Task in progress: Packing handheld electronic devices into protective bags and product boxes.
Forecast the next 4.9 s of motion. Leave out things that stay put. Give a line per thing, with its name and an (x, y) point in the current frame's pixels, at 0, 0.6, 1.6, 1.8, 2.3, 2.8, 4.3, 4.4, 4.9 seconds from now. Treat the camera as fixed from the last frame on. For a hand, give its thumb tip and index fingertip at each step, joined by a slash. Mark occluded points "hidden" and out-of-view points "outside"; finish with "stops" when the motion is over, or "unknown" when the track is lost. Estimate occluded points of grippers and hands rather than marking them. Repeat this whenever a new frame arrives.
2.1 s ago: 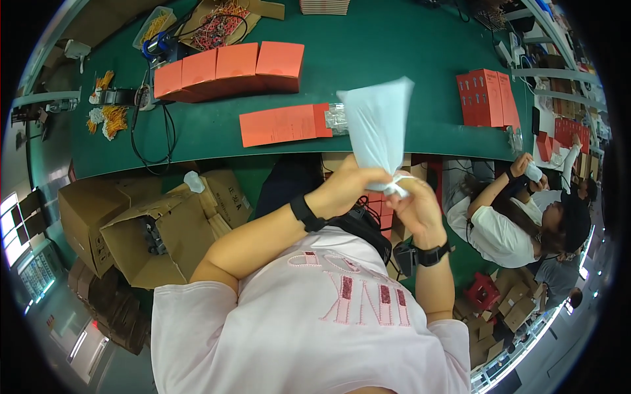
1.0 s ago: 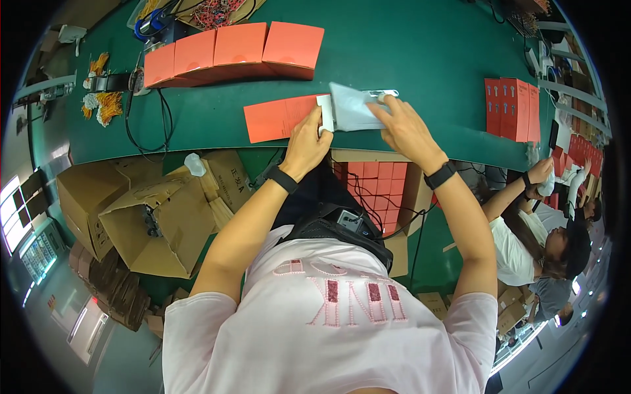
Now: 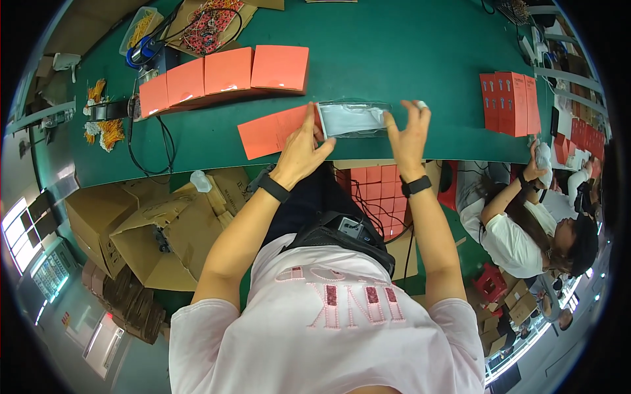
orange fan box: (278, 131) (341, 124) (367, 120) (371, 118) (373, 120) (363, 122) (354, 124) (353, 124) (349, 124)
clear plastic tray: (356, 110) (355, 126) (361, 121) hidden hidden hidden hidden hidden hidden
white cable in a small clear bag: hidden (403, 86) (413, 132) (434, 129) (406, 102) (379, 106) (387, 105) (386, 96) (376, 96)
left hand: (330, 145)/(308, 107) (352, 152)/(336, 111) (358, 193)/(340, 125) (365, 146)/(371, 127) (365, 130)/(365, 115) (351, 146)/(361, 116) (357, 133)/(360, 114) (354, 134)/(357, 115) (349, 142)/(362, 118)
right hand: (388, 111)/(404, 99) (368, 137)/(383, 105) (411, 128)/(425, 123) (433, 126)/(436, 126) (401, 106)/(408, 107) (383, 113)/(395, 105) (382, 111)/(395, 107) (379, 105)/(391, 100) (375, 110)/(389, 106)

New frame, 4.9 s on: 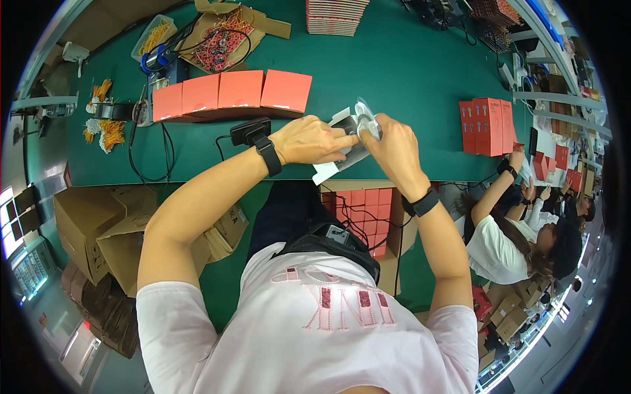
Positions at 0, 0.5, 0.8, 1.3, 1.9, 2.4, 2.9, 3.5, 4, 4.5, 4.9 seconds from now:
handheld fan wrapped in a pale blue bag: hidden (348, 146) (351, 144) hidden hidden hidden hidden hidden hidden hidden (396, 145)
orange fan box: (342, 145) (347, 147) (348, 144) (349, 150) (358, 128) (366, 104) (373, 90) (377, 92) (377, 98) (382, 106) (385, 130)
white cable in a small clear bag: (366, 121) (375, 136) (372, 140) (351, 156) (364, 165) (362, 175) (401, 139) (410, 138) (397, 132) (403, 128) (411, 134)
left hand: (341, 161)/(353, 140) (341, 177)/(337, 126) (344, 171)/(311, 114) (309, 156)/(334, 173) (346, 119)/(364, 124) (343, 90)/(363, 92) (352, 78)/(371, 78) (354, 79)/(376, 79) (355, 90)/(381, 91) (357, 93)/(387, 102) (366, 112)/(395, 123)
right hand: (365, 134)/(376, 131) (374, 148)/(379, 144) (370, 152)/(369, 144) (356, 173)/(364, 165) (372, 176)/(377, 167) (374, 186)/(376, 170) (414, 158)/(412, 137) (411, 155)/(418, 142) (404, 160)/(407, 133) (404, 153)/(405, 134) (419, 138)/(431, 121)

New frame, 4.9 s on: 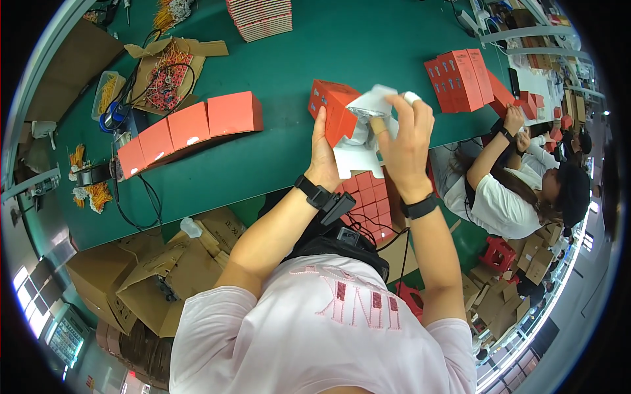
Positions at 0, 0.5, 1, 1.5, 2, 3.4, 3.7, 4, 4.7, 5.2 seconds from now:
handheld fan wrapped in a pale blue bag: (359, 133) (346, 134) (347, 137) (346, 137) (342, 136) hidden hidden hidden hidden hidden
orange fan box: (345, 118) (345, 130) (346, 133) (345, 133) (346, 133) (342, 143) (344, 147) (345, 148) (340, 131) (353, 90)
white cable in a small clear bag: (367, 119) (353, 117) (353, 124) (352, 122) (351, 120) hidden hidden hidden hidden hidden
left hand: (320, 106)/(355, 108) (321, 116)/(353, 114) (318, 121)/(351, 119) (309, 148)/(287, 131) (332, 120)/(331, 96) (342, 170)/(336, 131) (344, 176)/(340, 136) (345, 176)/(340, 135) (327, 116)/(318, 98) (309, 102)/(339, 128)
right hand: (381, 119)/(386, 98) (366, 123)/(366, 105) (356, 116)/(361, 101) (378, 137)/(383, 112) (356, 178)/(367, 137) (348, 148)/(346, 125) (349, 154)/(354, 131) (351, 153)/(355, 131) (428, 140)/(457, 93) (359, 107)/(365, 49)

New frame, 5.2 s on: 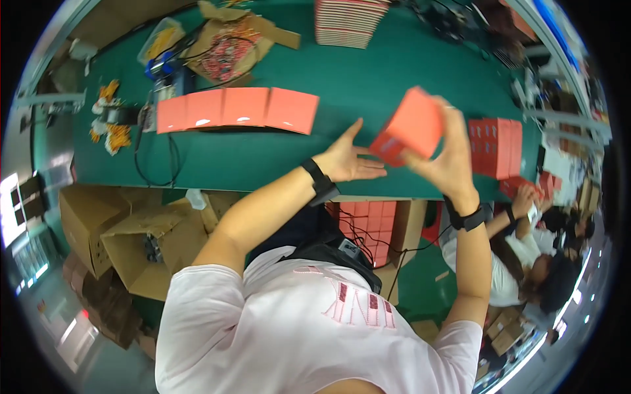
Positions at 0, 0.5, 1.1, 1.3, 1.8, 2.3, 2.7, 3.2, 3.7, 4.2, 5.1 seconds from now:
orange fan box: (409, 128) (400, 61) stops
orange fan box: (292, 110) (292, 110) (364, 202) (368, 197) (362, 165) (359, 158) (360, 162) (355, 160) (373, 171) (386, 173) (304, 151)
clear plastic tray: hidden hidden hidden hidden hidden hidden hidden (353, 159) (399, 186) (409, 189) (371, 157)
pale blue protective bag: hidden hidden hidden hidden hidden hidden hidden (351, 158) hidden hidden (369, 159)
left hand: (359, 121)/(376, 154) (295, 188)/(298, 187) (376, 246)/(348, 153) (377, 214)/(355, 154) (361, 185)/(364, 140) (349, 178)/(353, 140) (342, 176)/(359, 159) (348, 181)/(335, 154) (382, 200)/(402, 188) (393, 197)/(405, 184) (344, 173)/(356, 142)
right hand: (410, 145)/(434, 96) (328, 104)/(366, 48) (412, 184)/(387, 171) (404, 192)/(413, 176) (377, 174)/(382, 153) (385, 162)/(378, 153) (370, 183)/(368, 174) (373, 161)/(378, 156) (391, 190)/(401, 191) (406, 191)/(414, 182) (395, 165)/(399, 157)

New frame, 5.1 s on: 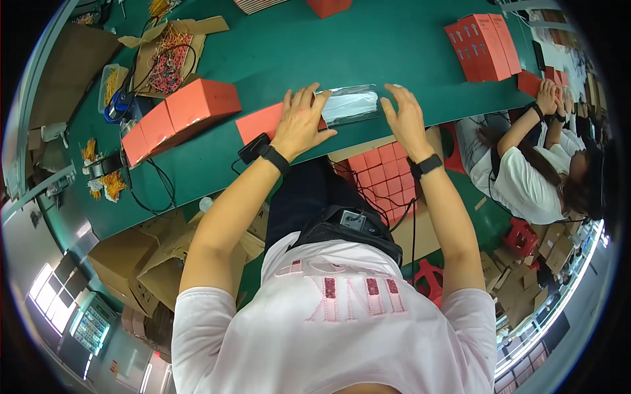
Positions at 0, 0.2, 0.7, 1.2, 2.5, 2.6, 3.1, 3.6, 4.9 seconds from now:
orange fan box: (276, 122) (276, 122) (276, 123) (275, 124) (271, 134) stops
pale blue protective bag: (350, 104) (348, 105) (348, 103) (351, 106) (405, 89) (392, 111) (441, 162) (410, 153) (356, 92)
left hand: (330, 129)/(328, 92) (336, 127)/(334, 87) (338, 125)/(335, 83) (340, 126)/(334, 78) (351, 125)/(327, 67) (337, 94)/(337, 67) (324, 101)/(355, 101) (315, 104)/(345, 109) (230, 50)/(276, 32)
right hand: (381, 101)/(384, 92) (373, 101)/(371, 89) (373, 98)/(371, 83) (356, 116)/(365, 97) (449, 110)/(434, 97) (441, 122)/(427, 107) (537, 209)/(544, 184) (476, 215)/(494, 218) (439, 207)/(467, 172)

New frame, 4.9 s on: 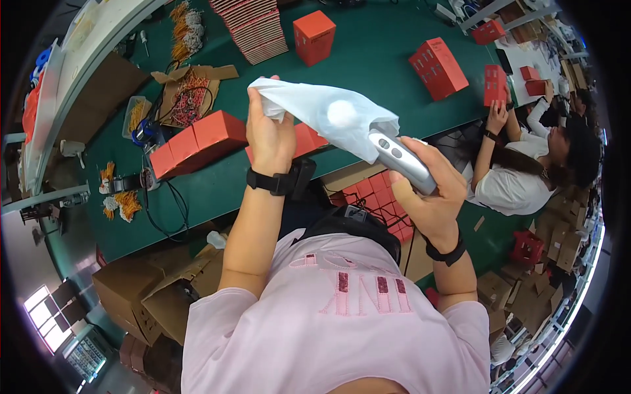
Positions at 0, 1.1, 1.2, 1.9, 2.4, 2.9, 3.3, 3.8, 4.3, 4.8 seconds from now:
pale blue protective bag: (330, 113) (342, 114) (342, 115) (352, 120) (357, 116) (376, 111) (419, 110) (444, 110) (451, 112) (444, 109)
grey handheld fan: (396, 158) (365, 171) (366, 173) (376, 185) (366, 179) (384, 170) (417, 158) (449, 153) stops
left hand: (248, 87)/(276, 77) (318, 81)/(341, 80) (319, 81)/(342, 80) (323, 77)/(345, 77) (336, 68)/(362, 76) (367, 75)/(382, 84) (422, 81)/(431, 90) (444, 89)/(451, 102) (448, 88)/(459, 99) (440, 85)/(452, 98)
right hand: (393, 173)/(404, 141) (370, 192)/(367, 157) (370, 193)/(368, 156) (374, 198)/(385, 148) (356, 216)/(398, 145) (374, 208)/(410, 147) (402, 193)/(434, 153) (435, 184)/(451, 170) (445, 181)/(461, 168) (442, 182)/(460, 168)

